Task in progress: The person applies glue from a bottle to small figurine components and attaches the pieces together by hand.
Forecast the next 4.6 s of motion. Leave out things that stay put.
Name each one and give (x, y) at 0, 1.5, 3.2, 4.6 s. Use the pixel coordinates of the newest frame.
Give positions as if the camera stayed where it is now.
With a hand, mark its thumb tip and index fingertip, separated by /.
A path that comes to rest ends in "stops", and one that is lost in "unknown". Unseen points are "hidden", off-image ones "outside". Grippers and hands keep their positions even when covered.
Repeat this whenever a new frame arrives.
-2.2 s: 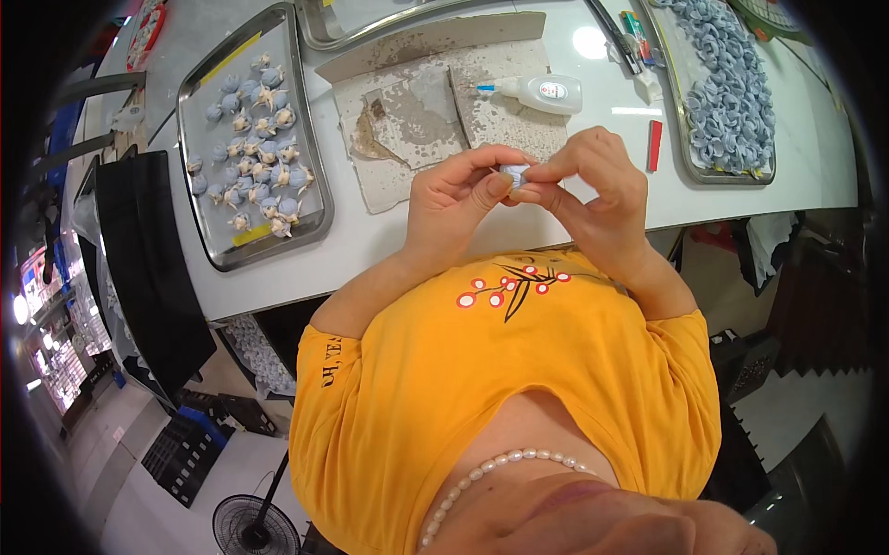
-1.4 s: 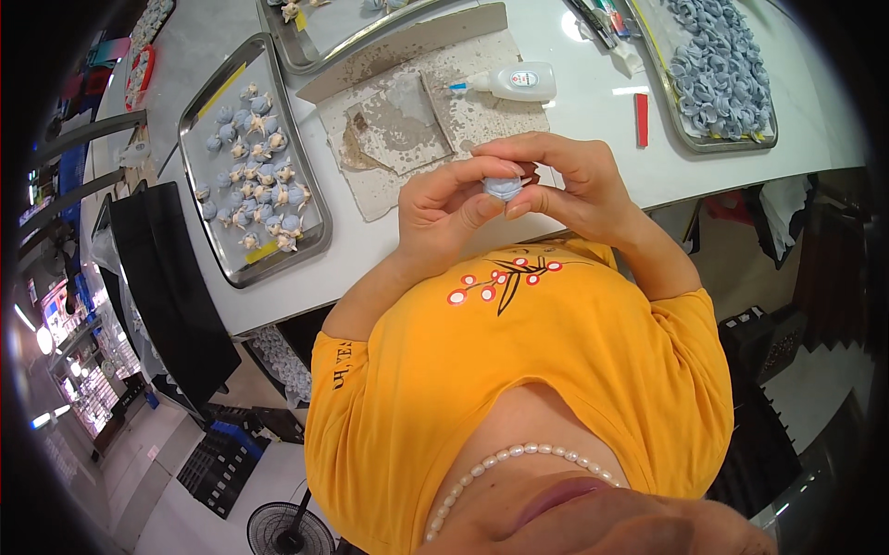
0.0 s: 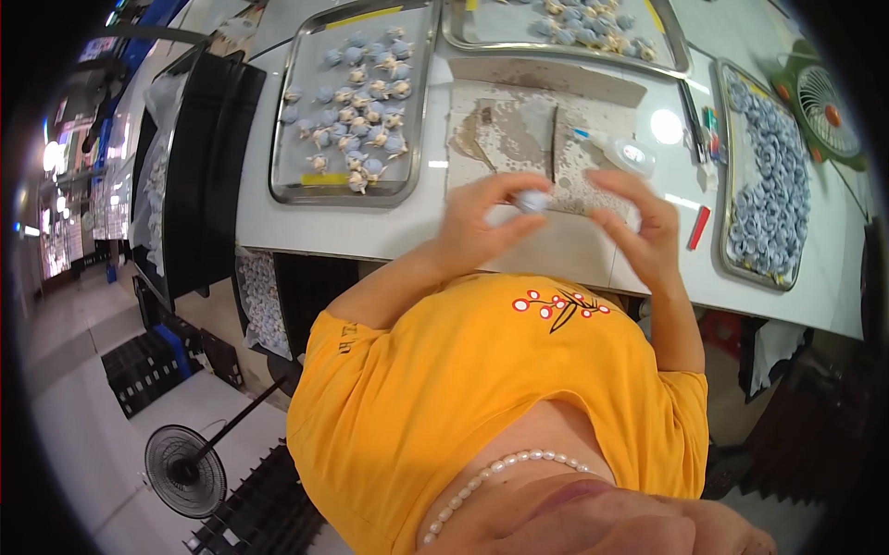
white glue bottle with blue nozzle: (624, 153) (625, 173) (651, 236) (638, 173)
left hand: (541, 221)/(541, 187) outside (578, 227)/(576, 195) (563, 215)/(586, 201)
right hand: (599, 212)/(598, 179) (618, 179)/(634, 171) (634, 235)/(665, 226) (674, 175)/(683, 172)

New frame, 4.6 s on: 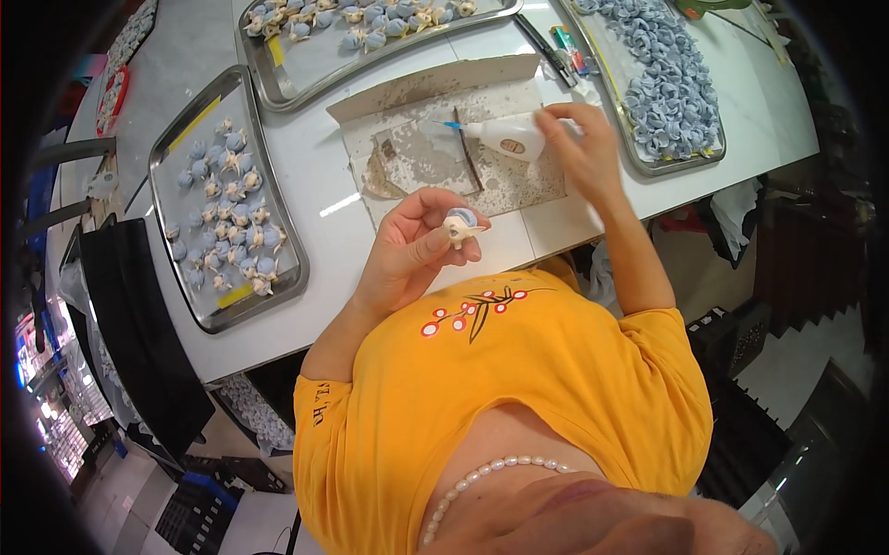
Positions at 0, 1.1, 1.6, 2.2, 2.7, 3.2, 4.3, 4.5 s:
blue and cream flower bud: (460, 225) (464, 193) (471, 208) (481, 225) (495, 231) (479, 218) hidden hidden
light blue petal piece: hidden (562, 123) (470, 199) (481, 219) (495, 227) (477, 214) hidden hidden
left hand: (440, 238)/(460, 205) (461, 210)/(459, 176) (467, 223)/(465, 184) (476, 238)/(484, 194) (497, 253)/(498, 213) (487, 246)/(483, 199) (220, 289)/(201, 290) outside
right hand: (547, 117)/(555, 108) (571, 133)/(571, 110) (490, 218)/(494, 200) (495, 227)/(498, 170) (505, 236)/(486, 193) (499, 230)/(472, 179) (538, 115)/(536, 101) (533, 116)/(532, 101)

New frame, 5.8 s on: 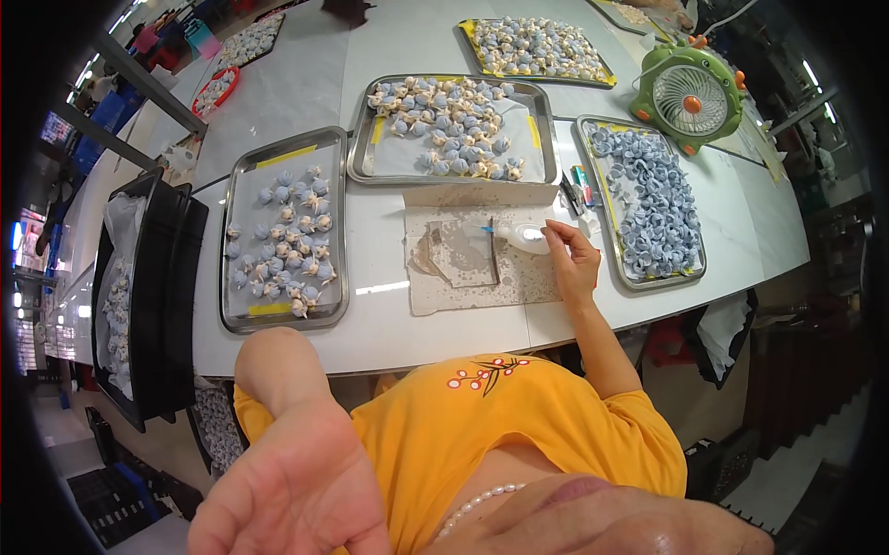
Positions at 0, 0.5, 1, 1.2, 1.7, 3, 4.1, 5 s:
yellow-edged tray full of flower buds: (538, 50) (538, 50) (538, 50) (538, 50) (515, 44) (307, 83) stops
left hand: outside (383, 551)/outside (409, 228)/(409, 213) (413, 221)/(412, 208) (410, 229)/(410, 217) (429, 244)/(428, 231) (423, 235)/(425, 228) (430, 163)/(429, 149)
right hand: (548, 234)/(550, 223) (551, 236)/(551, 224) (594, 110)/(593, 99) (604, 79)/(608, 79) (581, 73)/(587, 72) (335, 83)/(339, 78) (603, 264)/(603, 253) (599, 264)/(597, 253)

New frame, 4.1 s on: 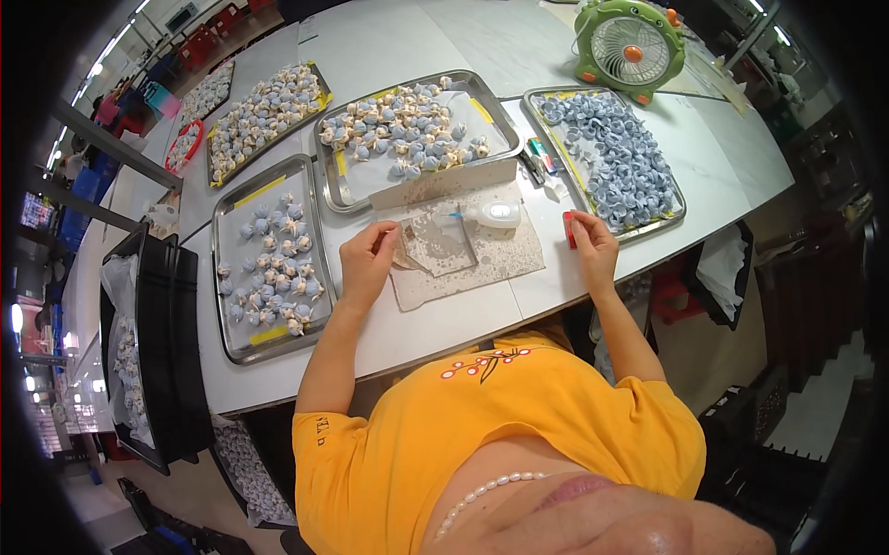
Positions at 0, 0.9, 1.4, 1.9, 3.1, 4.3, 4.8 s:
blue and cream flower bud: hidden hidden hidden (396, 150) (391, 149) (380, 147) (375, 148)
left hand: (395, 234)/(396, 228) (389, 167)/(385, 156) (393, 156)/(389, 139) (405, 155)/(398, 143) (398, 157)/(391, 140) (384, 156)/(381, 136) (385, 156)/(373, 139)
right hand: (577, 222)/(574, 213) (573, 224)/(569, 214) (531, 203)/(525, 192) (527, 212)/(520, 203) stops

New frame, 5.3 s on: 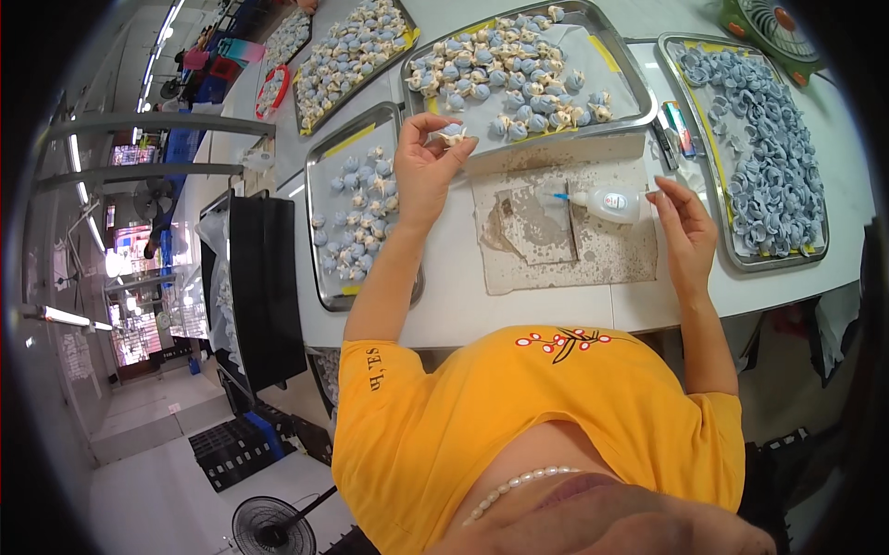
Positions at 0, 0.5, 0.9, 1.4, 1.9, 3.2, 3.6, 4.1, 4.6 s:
white glue bottle with blue nozzle: (608, 205) (608, 205) (608, 209) (643, 265) (633, 298) (626, 292) (642, 275) (619, 210) (619, 210)
blue and cream flower bud: (453, 135) (472, 218) (529, 255) (551, 270) (553, 279) (552, 278) (549, 275) (540, 282) (565, 277)
left hand: (471, 144)/(444, 122) (493, 229)/(472, 202) (543, 269)/(540, 237) (557, 286)/(557, 253) (565, 297)/(559, 263) (559, 292)/(553, 264) (555, 287)/(551, 262) (539, 296)/(542, 266) (566, 291)/(569, 260)
right hand: (663, 200)/(658, 181) (642, 199)/(652, 168) (616, 223)/(629, 192) (652, 264)/(658, 243) (629, 297)/(651, 277) (617, 289)/(637, 278) (635, 269)/(654, 251) (707, 169)/(716, 154) (701, 168)/(694, 139)

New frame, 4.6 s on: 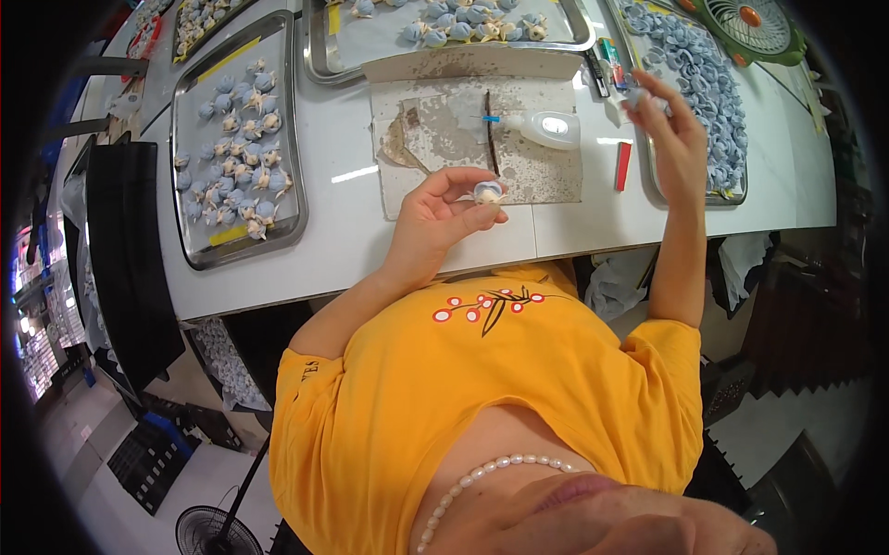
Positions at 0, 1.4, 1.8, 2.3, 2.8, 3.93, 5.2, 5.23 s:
blue and cream flower bud: (488, 194) (509, 215) (513, 224) (492, 195) (490, 188) (488, 172) (194, 166) (195, 165)
light blue petal piece: (639, 100) (511, 209) (514, 220) (491, 191) (490, 184) (494, 167) hidden hidden
left hand: (491, 209)/(490, 176) (506, 235)/(519, 191) (505, 241)/(521, 213) (488, 213)/(499, 173) (489, 203)/(500, 155) (467, 160)/(497, 163) (209, 156)/(192, 155) (210, 153)/(193, 152)
right hand: (644, 101)/(639, 75) (518, 227)/(514, 165) (520, 239)/(506, 191) (511, 215)/(499, 166) (502, 212)/(502, 162) (494, 192)/(508, 161) (528, 179)/(534, 163) (533, 180)/(538, 164)

